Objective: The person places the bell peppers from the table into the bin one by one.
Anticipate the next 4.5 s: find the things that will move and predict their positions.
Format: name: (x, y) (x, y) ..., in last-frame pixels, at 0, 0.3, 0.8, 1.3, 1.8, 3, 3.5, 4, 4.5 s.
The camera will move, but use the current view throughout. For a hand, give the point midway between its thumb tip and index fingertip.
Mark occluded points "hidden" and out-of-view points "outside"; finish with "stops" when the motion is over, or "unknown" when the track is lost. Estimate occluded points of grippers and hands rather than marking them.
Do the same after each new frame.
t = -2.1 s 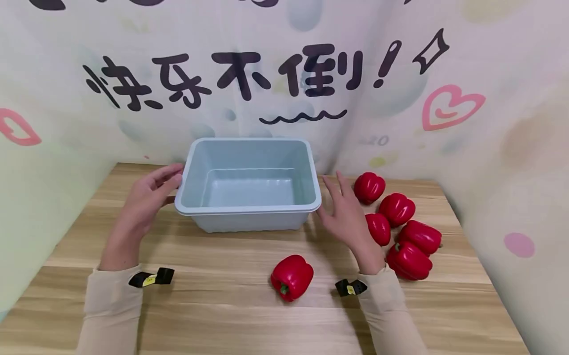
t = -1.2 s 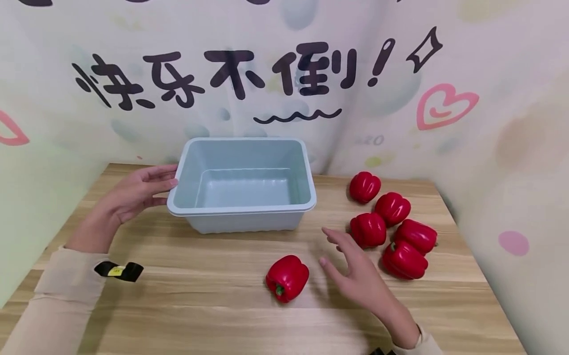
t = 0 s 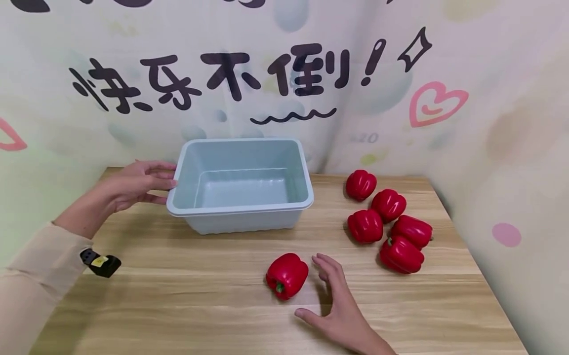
red bell pepper: (287, 275) (287, 275) (284, 277) (279, 273) (289, 271) (360, 242) (359, 211) (351, 187) (339, 176)
right hand: (303, 282) (289, 281) (273, 281) (267, 276) (277, 264) (346, 235) (346, 204) (339, 182) (327, 171)

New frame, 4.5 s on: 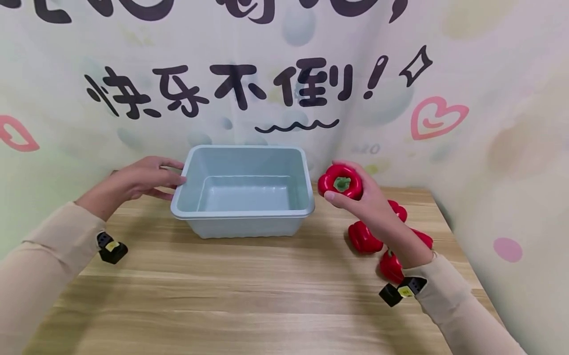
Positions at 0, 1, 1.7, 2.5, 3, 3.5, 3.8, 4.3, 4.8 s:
red bell pepper: (340, 184) (314, 161) (288, 157) (260, 157) (257, 164) (220, 206) stops
right hand: (329, 180) (303, 160) (277, 156) (249, 160) (247, 167) (256, 161) (264, 165) (287, 164) (314, 173)

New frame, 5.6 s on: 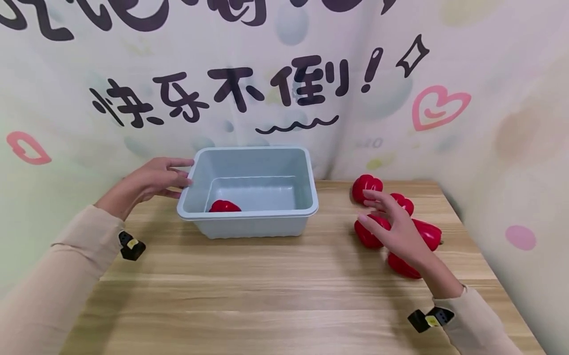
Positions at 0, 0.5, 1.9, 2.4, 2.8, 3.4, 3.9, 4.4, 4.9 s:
red bell pepper: (404, 264) (404, 264) (404, 264) (404, 264) (404, 264) (398, 256) (386, 254) (391, 250) (401, 242)
right hand: (360, 207) (385, 235) (429, 259) (426, 251) (418, 248) (400, 248) (385, 250) (395, 245) (402, 229)

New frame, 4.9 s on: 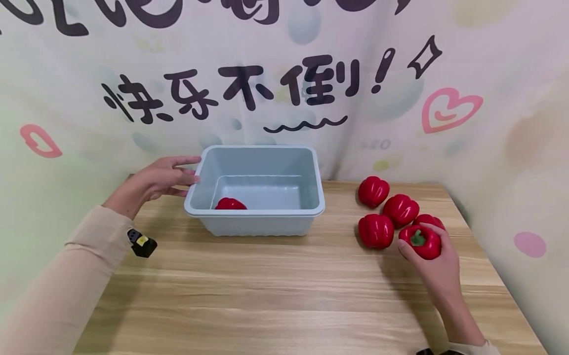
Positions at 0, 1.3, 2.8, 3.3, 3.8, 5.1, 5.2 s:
red bell pepper: (421, 242) (388, 204) (367, 181) (343, 168) (331, 158) (299, 153) (296, 154)
right hand: (409, 231) (378, 196) (356, 174) (334, 162) (323, 154) (290, 152) (287, 154)

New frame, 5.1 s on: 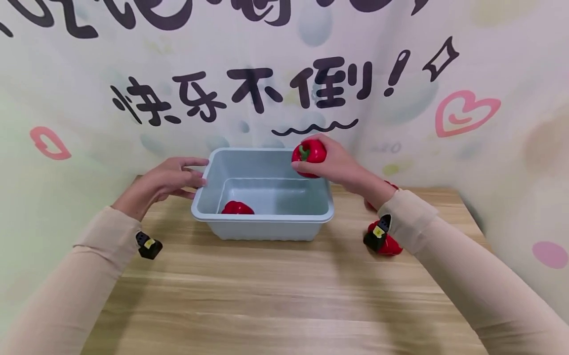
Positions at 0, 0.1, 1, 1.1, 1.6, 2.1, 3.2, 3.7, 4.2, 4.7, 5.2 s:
red bell pepper: (309, 157) (306, 158) (291, 161) (289, 161) (297, 199) stops
right hand: (299, 155) (296, 157) (280, 167) (279, 167) (278, 156) (287, 163) (321, 179) (339, 190) (361, 194) (374, 203) (387, 211)

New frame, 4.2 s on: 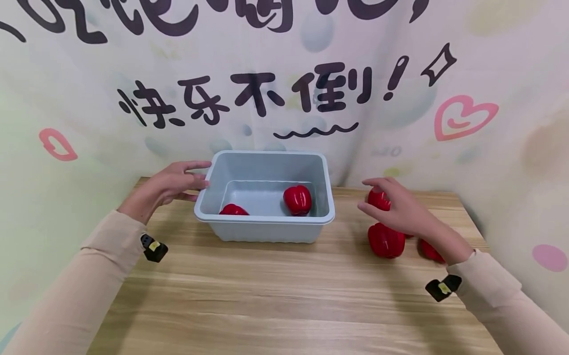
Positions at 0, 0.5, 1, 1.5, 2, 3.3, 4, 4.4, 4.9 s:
right hand: (361, 195) (374, 205) (387, 213) (399, 227) (403, 239) (380, 228) (375, 224) (380, 222) (382, 220)

